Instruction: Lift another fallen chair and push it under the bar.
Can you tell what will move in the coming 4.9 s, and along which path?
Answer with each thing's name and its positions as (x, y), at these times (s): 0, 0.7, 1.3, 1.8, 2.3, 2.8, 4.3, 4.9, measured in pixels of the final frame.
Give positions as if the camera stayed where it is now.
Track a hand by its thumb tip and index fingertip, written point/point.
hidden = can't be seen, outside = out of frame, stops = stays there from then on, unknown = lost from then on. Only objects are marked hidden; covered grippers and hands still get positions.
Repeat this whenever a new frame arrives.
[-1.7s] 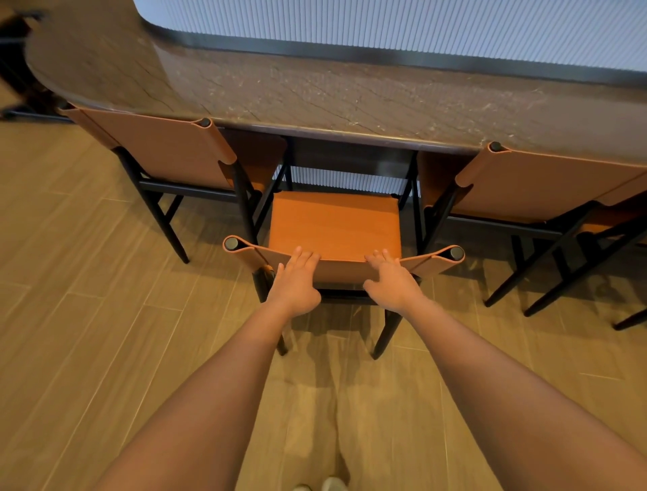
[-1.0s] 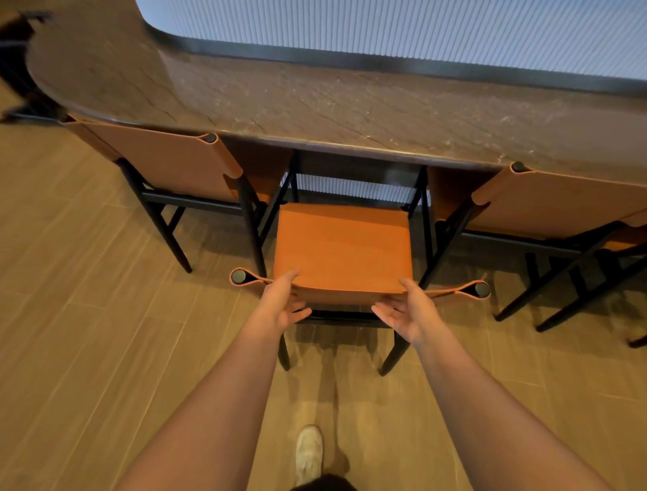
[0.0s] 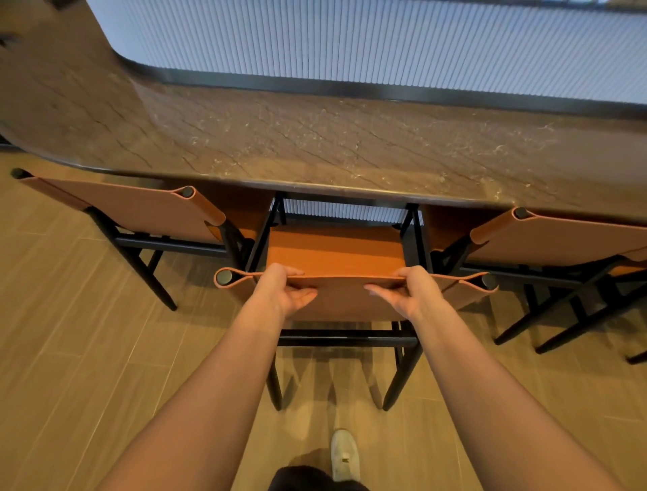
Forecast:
orange leather chair with black frame: (339, 289) (347, 230) (342, 205) (341, 210) (342, 226) (344, 215) (342, 207) (336, 210)
left hand: (304, 278)/(301, 275) (304, 189)/(309, 187) (305, 161)/(310, 156) (307, 168)/(310, 166) (307, 201)/(307, 190) (311, 205)/(309, 194) (309, 206)/(307, 197) (297, 187)/(297, 194)
right hand: (388, 279)/(393, 268) (382, 195)/(381, 190) (381, 167)/(380, 171) (383, 173)/(383, 175) (383, 213)/(383, 208) (377, 212)/(380, 204) (373, 211)/(374, 206) (376, 197)/(373, 205)

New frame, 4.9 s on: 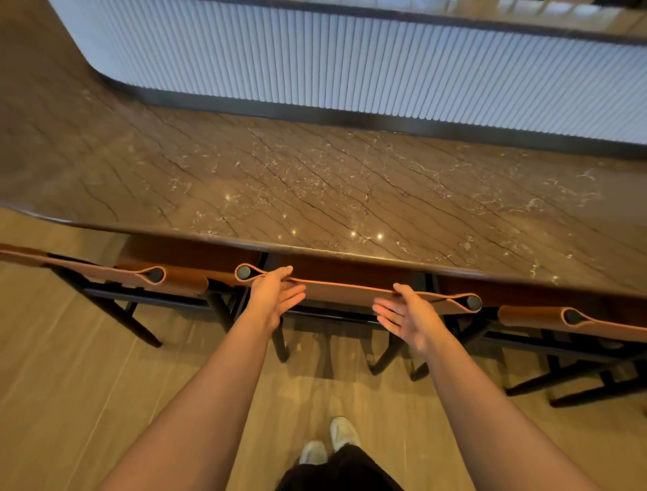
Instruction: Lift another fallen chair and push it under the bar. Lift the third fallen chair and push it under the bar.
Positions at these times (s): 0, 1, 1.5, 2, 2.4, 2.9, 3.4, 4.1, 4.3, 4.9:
orange leather chair with black frame: (342, 299) (362, 256) (362, 256) (362, 256) hidden hidden hidden hidden hidden hidden
left hand: (293, 270)/(294, 275) (133, 482)/(138, 443) outside outside outside outside outside outside outside outside
right hand: (392, 286)/(386, 289) (281, 401)/(266, 384) outside outside outside outside outside outside outside outside

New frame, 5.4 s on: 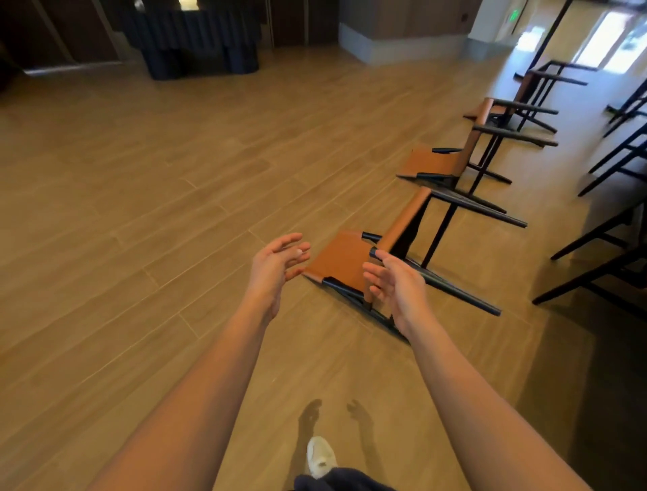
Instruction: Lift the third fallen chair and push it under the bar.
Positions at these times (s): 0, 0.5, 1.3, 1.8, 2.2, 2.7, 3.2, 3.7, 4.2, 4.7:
orange leather chair with black frame: (389, 248) (389, 248) (389, 248) (389, 248) (389, 248) (389, 248) (389, 248) (389, 248) (389, 248) (370, 256)
left hand: (298, 251)/(303, 236) (271, 160)/(278, 157) (297, 109)/(301, 106) (332, 100)/(338, 95) (352, 105)/(360, 106) (352, 153)/(356, 150) (336, 229)/(345, 233) (331, 246)/(341, 251) stops
right hand: (383, 256)/(374, 252) (335, 178)/(329, 176) (335, 135)/(334, 134) (361, 120)/(362, 121) (362, 127)/(363, 125) (351, 168)/(355, 169) (331, 236)/(339, 242) (326, 251)/(338, 255) stops

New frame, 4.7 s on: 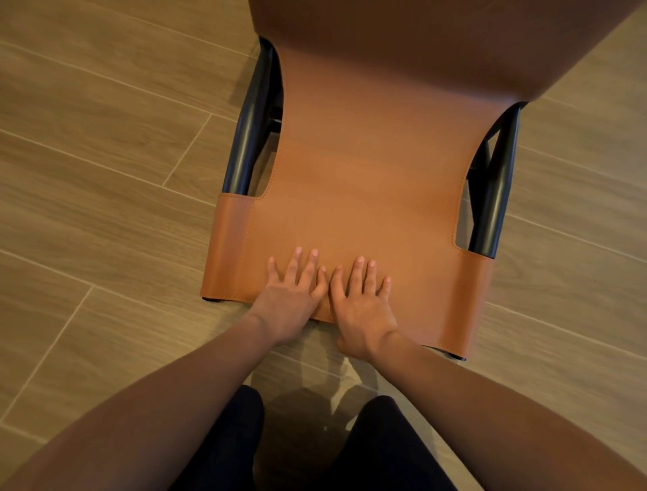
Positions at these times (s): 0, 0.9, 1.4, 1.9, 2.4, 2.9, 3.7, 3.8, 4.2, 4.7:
orange leather chair with black frame: (384, 106) outside hidden hidden hidden hidden hidden hidden outside outside
left hand: (304, 307)/(321, 264) (361, 197)/(388, 138) unknown
right hand: (340, 322)/(339, 265) (448, 197)/(425, 150) unknown

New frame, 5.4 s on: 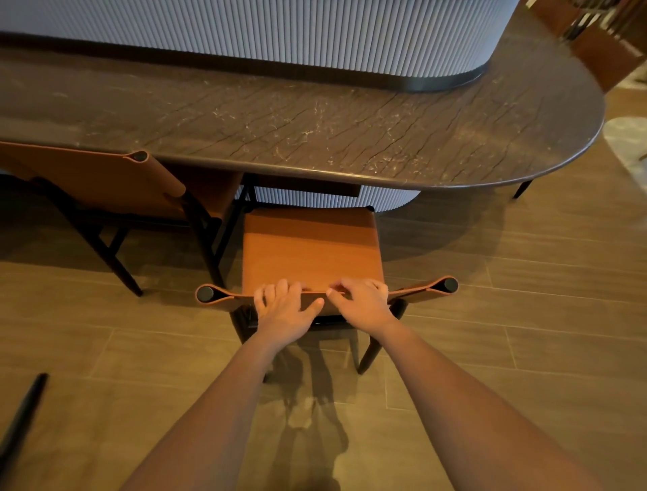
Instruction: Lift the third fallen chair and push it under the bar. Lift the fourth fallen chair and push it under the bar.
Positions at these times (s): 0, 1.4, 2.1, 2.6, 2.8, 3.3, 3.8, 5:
orange leather chair with black frame: (313, 273) (327, 215) (315, 188) (311, 189) (313, 184) (311, 173) (306, 177) (333, 212)
left hand: (318, 291)/(307, 288) (284, 216)/(281, 220) (283, 185)/(282, 182) (283, 195)/(281, 187) (289, 186)/(288, 179) (280, 174)/(282, 169) (276, 175)/(278, 177) (93, 382)/(104, 361)
right hand: (329, 285)/(328, 291) (361, 220)/(364, 214) (358, 187)/(360, 181) (356, 195)/(357, 191) (358, 190)/(358, 186) (342, 185)/(344, 178) (337, 184)/(336, 182) (243, 264)/(224, 279)

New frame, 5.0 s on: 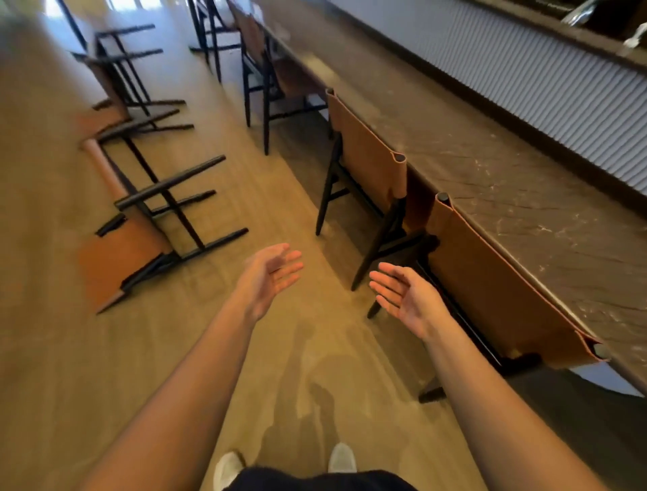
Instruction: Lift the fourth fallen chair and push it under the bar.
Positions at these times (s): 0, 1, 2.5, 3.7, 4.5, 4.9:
left hand: (283, 250)/(293, 246) outside outside (23, 214)/(33, 215) (86, 266)/(101, 256) (84, 271)/(99, 259)
right hand: (396, 269)/(377, 266) (42, 221)/(29, 226) outside (35, 233)/(49, 228) (90, 271)/(106, 260) (88, 283)/(98, 262)

